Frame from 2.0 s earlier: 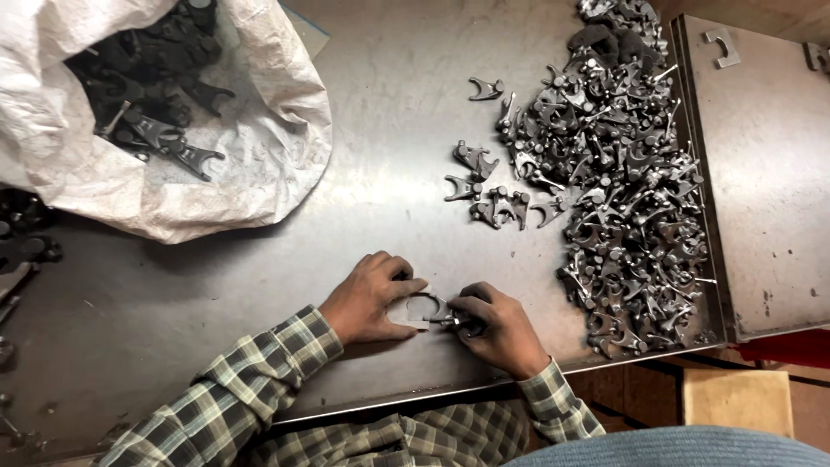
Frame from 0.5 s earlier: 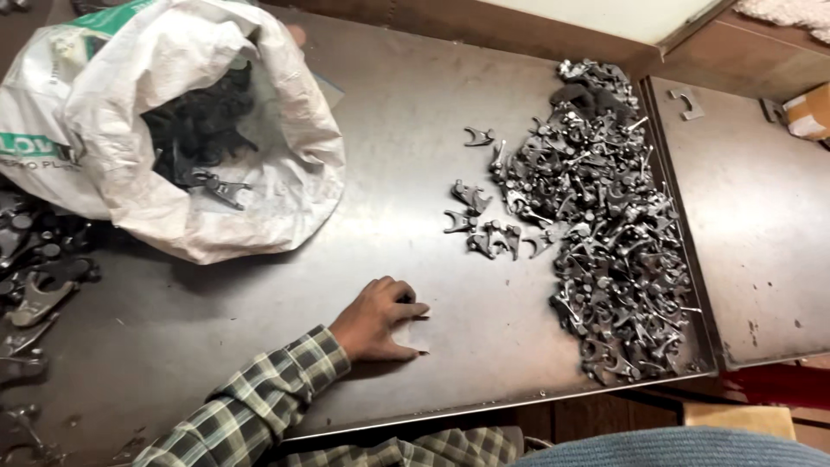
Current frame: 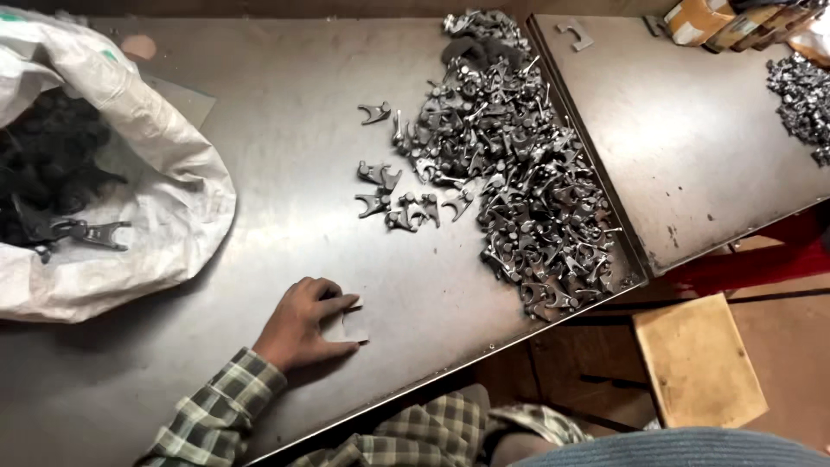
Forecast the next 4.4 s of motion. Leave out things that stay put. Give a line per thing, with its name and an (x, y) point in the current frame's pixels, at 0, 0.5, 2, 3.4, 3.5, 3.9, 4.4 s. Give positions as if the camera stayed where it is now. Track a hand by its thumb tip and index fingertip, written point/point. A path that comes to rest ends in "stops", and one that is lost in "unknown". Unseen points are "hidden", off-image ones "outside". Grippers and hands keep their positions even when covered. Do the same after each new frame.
flat notched metal gauge plate: (345, 326) (334, 324) (337, 334) (326, 335) (326, 335) (326, 335) (336, 338)
metal shift fork: hidden hidden (296, 131) (292, 134) (299, 149) (307, 209) (307, 209)
metal shift fork: hidden hidden (358, 235) (380, 309) (381, 309) (381, 314) (369, 323)
left hand: (356, 344)/(358, 295) (362, 342)/(360, 287) (336, 361)/(338, 310) (300, 150)/(290, 115) (306, 150)/(300, 118) (336, 348)/(323, 281) (345, 356)/(340, 306)

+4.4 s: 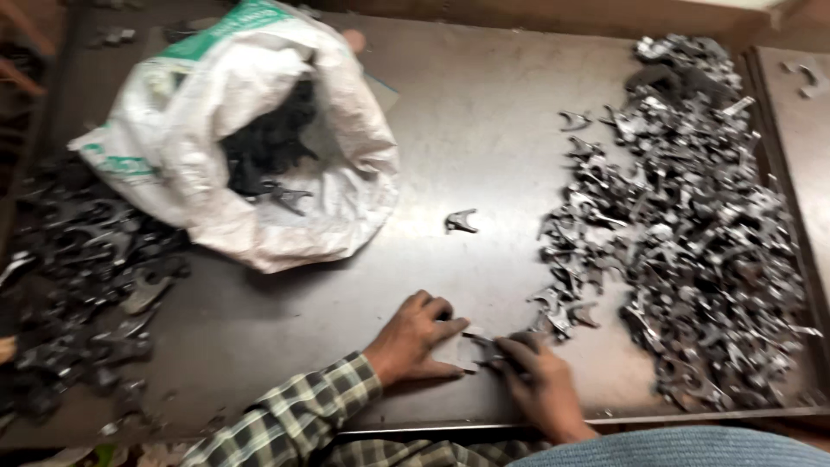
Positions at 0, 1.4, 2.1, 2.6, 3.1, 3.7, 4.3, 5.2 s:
metal shift fork: (459, 222) (515, 369) (499, 357) hidden hidden hidden hidden hidden
metal shift fork: hidden (545, 328) (545, 328) (542, 341) (539, 355) (520, 365) (534, 347) (489, 355)
metal shift fork: (547, 306) (547, 306) (547, 306) (547, 306) (547, 306) (547, 306) (526, 319) hidden
right hand: (502, 363)/(502, 340) (520, 383)/(529, 359) (508, 367)/(509, 344) (481, 320)/(488, 281) (520, 354)/(532, 340) (512, 372)/(522, 352) (552, 343)/(534, 314) (498, 367)/(498, 344)

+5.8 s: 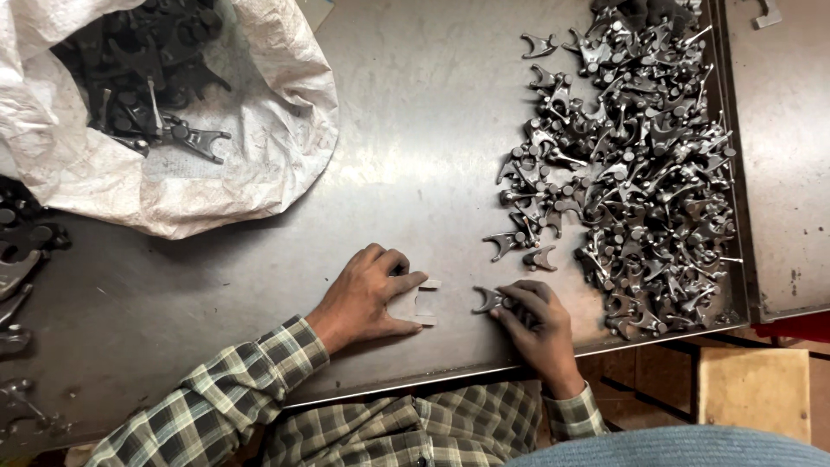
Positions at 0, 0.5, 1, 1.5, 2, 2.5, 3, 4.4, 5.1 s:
metal shift fork: (494, 301) (453, 303) (528, 304) hidden hidden hidden hidden hidden hidden
metal shift fork: (541, 259) (541, 259) (541, 259) (541, 259) (541, 259) (541, 265) (507, 291) hidden hidden
metal shift fork: (503, 244) (503, 244) (503, 244) (503, 244) (503, 244) (503, 244) (503, 244) (503, 244) (495, 281)
right hand: (495, 312)/(504, 287) (457, 311)/(462, 288) (518, 307)/(524, 285) (540, 274)/(562, 252) (522, 319)/(538, 292) (535, 283)/(552, 261) (518, 300)/(522, 279) (516, 286)/(524, 276) (506, 294)/(507, 268)

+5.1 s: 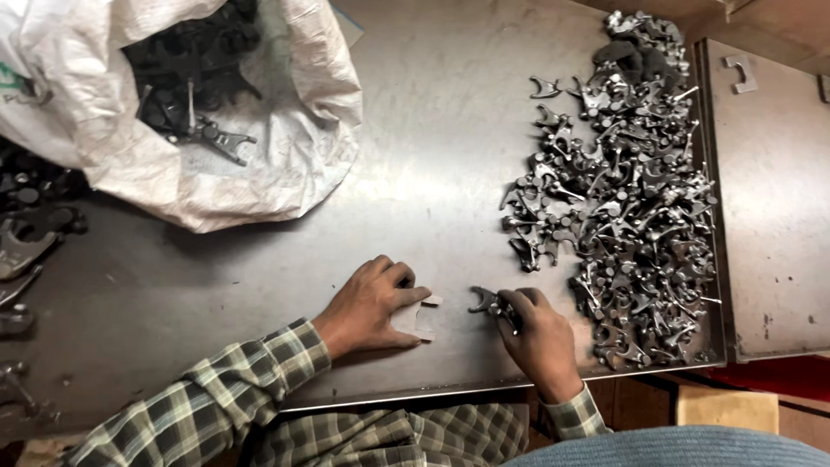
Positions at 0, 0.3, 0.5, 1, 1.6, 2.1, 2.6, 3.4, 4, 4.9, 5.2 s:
metal shift fork: (490, 304) (463, 316) (454, 316) (445, 318) (479, 303) (255, 150) stops
metal shift fork: hidden hidden hidden hidden hidden hidden hidden (493, 263) (493, 263) (450, 320) (442, 320)
right hand: (500, 316)/(503, 292) (475, 328)/(476, 308) (464, 331)/(467, 318) (459, 332)/(459, 315) (468, 312)/(475, 300) (431, 222)/(447, 147) (510, 196)/(537, 166) (477, 315)/(491, 294) (475, 312)/(478, 293) (456, 333)/(461, 310) (447, 335)/(450, 310)

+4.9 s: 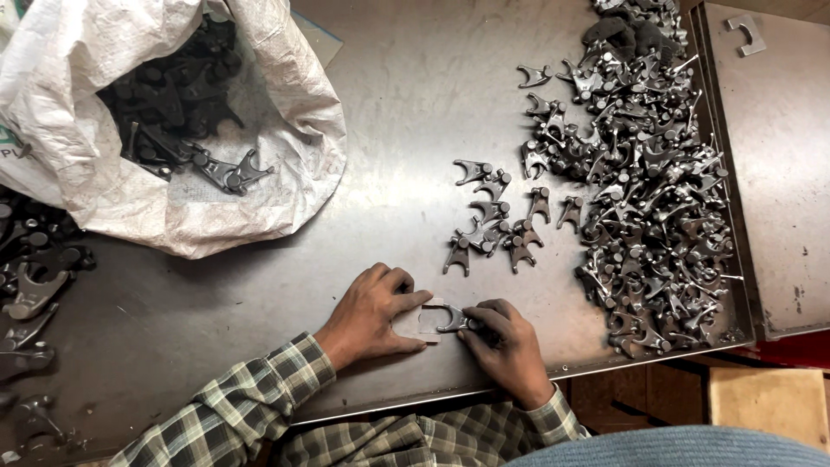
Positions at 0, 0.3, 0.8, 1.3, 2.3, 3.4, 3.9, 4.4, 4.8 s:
flat notched metal gauge plate: (411, 322) (410, 323) (415, 323) (415, 323) (412, 322) (416, 322) (415, 322) (420, 318) (426, 313)
metal shift fork: (456, 320) (448, 321) (497, 301) hidden hidden hidden hidden hidden hidden
metal shift fork: (458, 256) (458, 256) (458, 256) (458, 287) (446, 323) hidden hidden hidden hidden
metal shift fork: (485, 243) (485, 243) (485, 243) (485, 243) (485, 243) (488, 298) (456, 323) (457, 316) (463, 303)
right hand: (464, 333)/(468, 309) (456, 336)/(456, 310) (481, 305)/(482, 285) (479, 295)/(471, 275) (457, 336)/(457, 307) (495, 309)/(488, 283) (477, 343)/(459, 317) (480, 328)/(462, 309) (473, 327)/(455, 287)

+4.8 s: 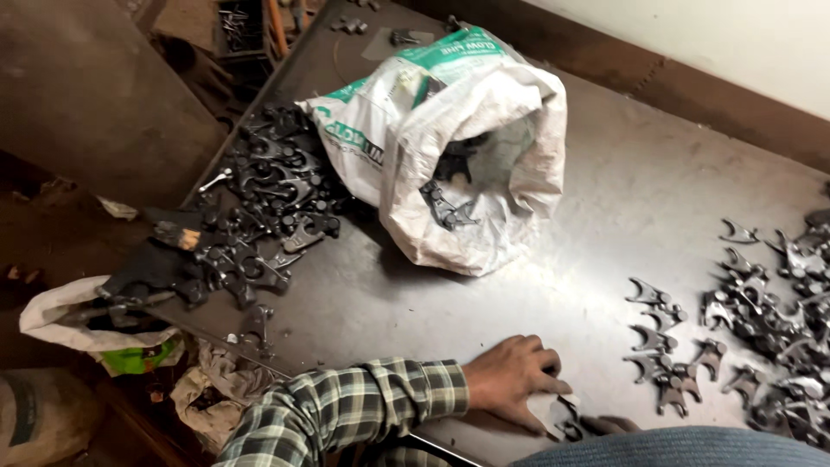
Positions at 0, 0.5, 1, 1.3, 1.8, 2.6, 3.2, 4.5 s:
metal shift fork: (670, 397) hidden hidden hidden hidden (673, 426) (618, 446) hidden
left hand: (541, 437)/(564, 393) (551, 435)/(569, 396) (557, 418)/(573, 397) (554, 429)/(572, 398) (541, 437)/(566, 396) (531, 444)/(555, 402) stops
right hand: (576, 452)/(571, 400) (582, 454)/(582, 398) (584, 434)/(587, 374) (602, 390)/(607, 324) (648, 317)/(684, 270) (658, 413)/(688, 408) outside/(641, 452) (650, 419)/(653, 400)

